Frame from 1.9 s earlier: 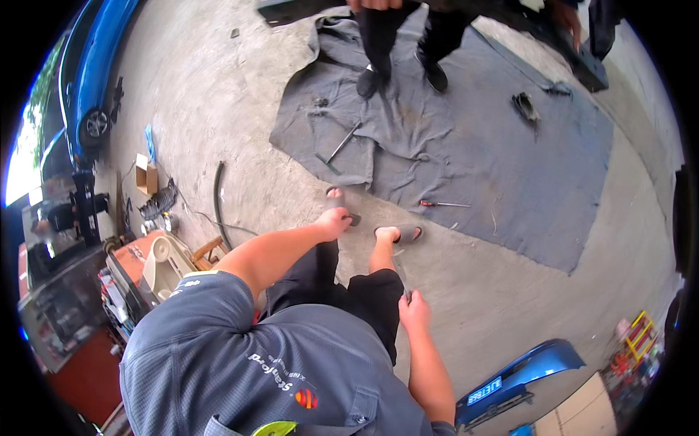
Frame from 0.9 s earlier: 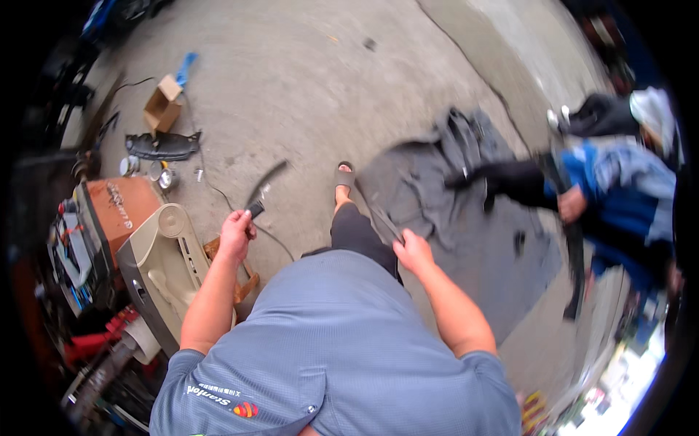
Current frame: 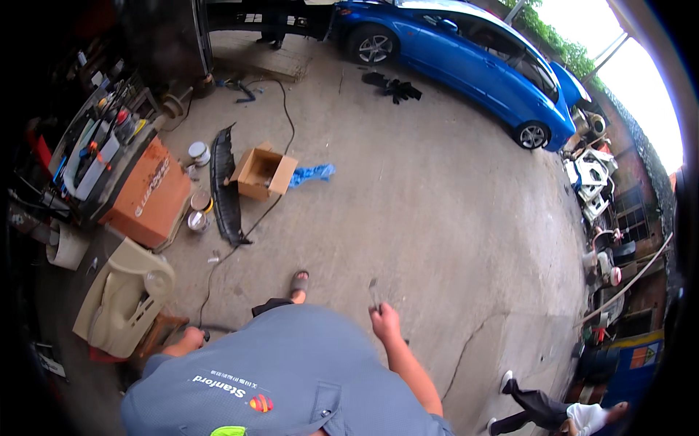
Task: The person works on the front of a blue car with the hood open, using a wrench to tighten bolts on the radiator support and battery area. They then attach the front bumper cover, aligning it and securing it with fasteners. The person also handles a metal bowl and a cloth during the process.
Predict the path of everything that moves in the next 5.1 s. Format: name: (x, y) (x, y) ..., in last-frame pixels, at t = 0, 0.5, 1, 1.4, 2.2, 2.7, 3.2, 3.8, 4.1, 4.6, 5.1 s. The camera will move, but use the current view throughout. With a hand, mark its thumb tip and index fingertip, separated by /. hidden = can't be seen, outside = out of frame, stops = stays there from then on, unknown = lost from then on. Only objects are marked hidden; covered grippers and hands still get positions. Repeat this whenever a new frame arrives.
flat metal pry bar: (375, 295) (410, 162) (423, 95) (423, 103) (368, 31) (346, 27) (329, 3) (313, 5) (311, 7) (313, 4) (313, 24)
small black mounting bracket: (205, 335) (305, 142) (327, 85) (339, 56) (301, 71) (290, 19) (270, 14) outside outside outside (320, 9)
left hand: (205, 329)/(201, 332) (305, 143)/(301, 146) (282, 171)/(278, 176) (338, 54)/(335, 57) (299, 68)/(296, 72) (289, 17)/(287, 19) (268, 12)/(267, 14) outside outside outside (320, 8)/(319, 9)
right hand: (371, 309)/(378, 313) (433, 277)/(435, 284) (424, 102)/(428, 106) (424, 108)/(428, 114) (370, 34)/(373, 36) (349, 29)/(352, 31) (329, 6)/(331, 7) (312, 5)/(314, 8) (307, 7)/(309, 10) (309, 3)/(309, 6) (307, 23)/(307, 26)

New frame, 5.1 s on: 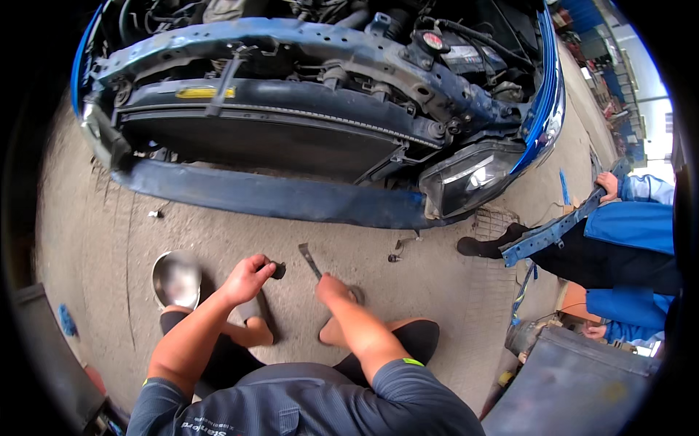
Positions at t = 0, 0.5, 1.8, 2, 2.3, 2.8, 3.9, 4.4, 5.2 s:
flat metal pry bar: (311, 263) (311, 283) (307, 273) stops
small black mounting bracket: (277, 269) (298, 262) (304, 251) (310, 248) (308, 250) (296, 247) (305, 242) (306, 242) (455, 122)
left hand: (273, 268)/(270, 275) (300, 260)/(296, 259) (314, 246)/(307, 248) (317, 242)/(310, 243) (316, 235)/(313, 242) (302, 224)/(309, 237) (297, 227)/(310, 248) (290, 238)/(297, 252) (309, 251)/(307, 270)
right hand: (324, 285)/(328, 281) (310, 288)/(312, 287) (309, 253)/(310, 249) (313, 247)/(313, 245) (312, 245)/(312, 246) (292, 256)/(293, 251) (310, 245)/(309, 249) (311, 245)/(311, 240) (455, 120)/(461, 116)

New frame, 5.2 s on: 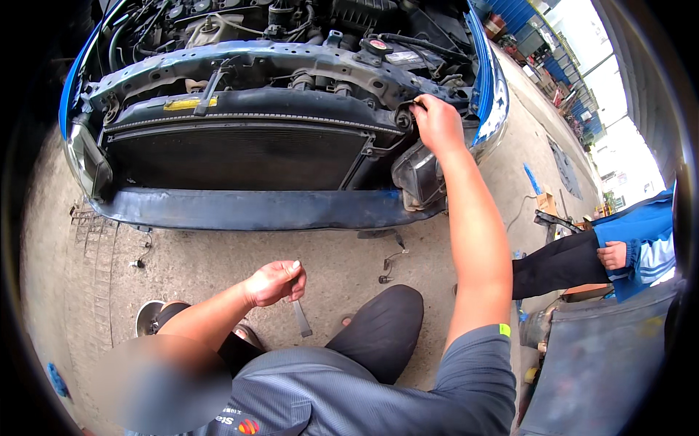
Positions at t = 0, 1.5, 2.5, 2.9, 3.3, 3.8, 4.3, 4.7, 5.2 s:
small black mounting bracket: (411, 110) (398, 109) (395, 108) (399, 108) (397, 107) (397, 105) (397, 108) (406, 108) (392, 114)
right hand: (410, 108)/(415, 105) (398, 105)/(410, 108) (397, 104)/(406, 105) (398, 105)/(409, 107) (397, 103)/(409, 106) (398, 101)/(409, 104) (398, 102)/(407, 106) (408, 103)/(414, 101) (384, 115)/(395, 111)

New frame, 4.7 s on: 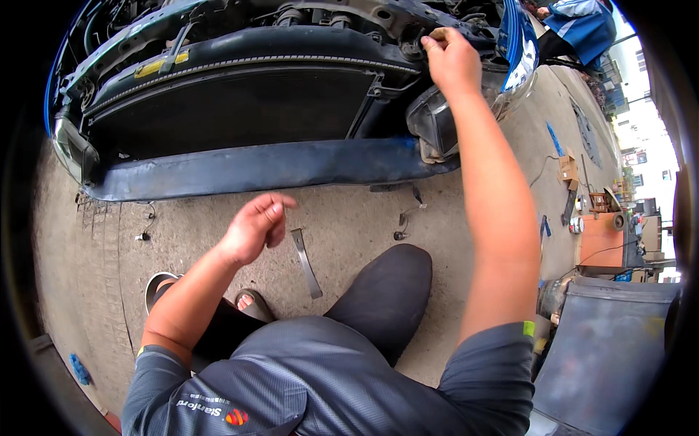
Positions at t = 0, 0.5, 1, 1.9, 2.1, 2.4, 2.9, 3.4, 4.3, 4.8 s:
small black mounting bracket: (422, 45) (404, 50) (406, 48) (408, 50) (413, 52) stops
small metal bolt: hidden hidden hidden hidden hidden (335, 151) (347, 162) (348, 168) (340, 177) (412, 69)
left hand: (280, 204)/(292, 210) (374, 34)/(358, 31) (399, 34)/(360, 45) (389, 34)/(354, 41) (365, 71)/(356, 86) (321, 123)/(351, 131) (326, 137)/(361, 143) (336, 170)/(353, 170) (334, 165)/(332, 176) (309, 183)/(314, 175)
right hand: (425, 39)/(432, 37) (395, 52)/(409, 48) (394, 49)/(407, 48) (396, 59)/(414, 49) (400, 58)/(418, 51) (400, 120)/(404, 109) (351, 171)/(358, 157) (353, 173)/(355, 166) (339, 182)/(344, 176) (408, 76)/(416, 73)

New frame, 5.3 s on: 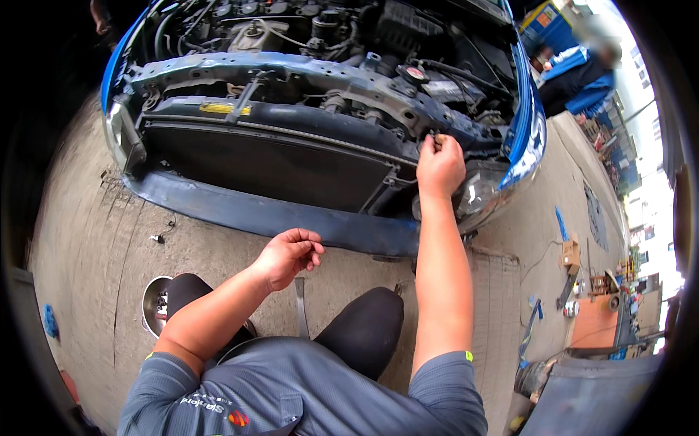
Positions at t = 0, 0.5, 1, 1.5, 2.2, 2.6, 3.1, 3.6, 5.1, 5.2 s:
left hand: (309, 241)/(317, 240) (309, 239)/(316, 237) (289, 224)/(297, 219) (386, 137)/(390, 117) (401, 126)/(430, 103) (401, 125)/(430, 102) (395, 123)/(427, 101) (406, 128)/(434, 104) (412, 131)/(438, 108) (412, 130)/(438, 107)
right hand: (429, 138)/(437, 141) (431, 137)/(439, 141) (428, 133)/(436, 136) (425, 134)/(428, 139) (412, 129)/(414, 139) (411, 128)/(413, 136) (411, 127)/(408, 134) (420, 131)/(425, 138) stops

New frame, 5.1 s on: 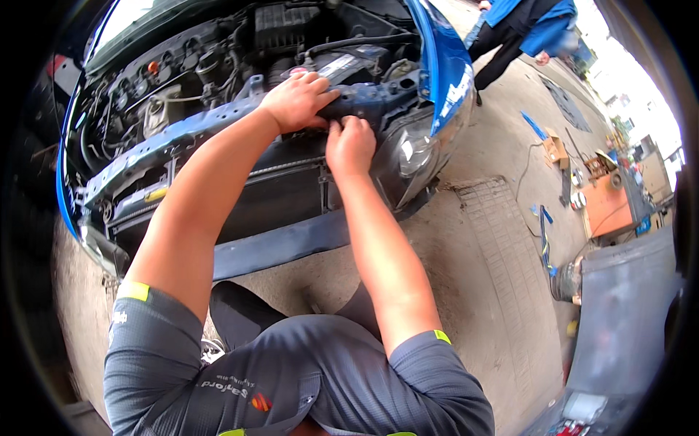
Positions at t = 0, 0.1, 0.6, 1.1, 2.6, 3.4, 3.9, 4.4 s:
left hand: (321, 125)/(336, 92) (322, 125)/(335, 91) (324, 125)/(333, 93) (324, 123)/(333, 92) (325, 122)/(336, 93) (321, 126)/(332, 92) (321, 112)/(319, 98) (321, 93)/(324, 77)

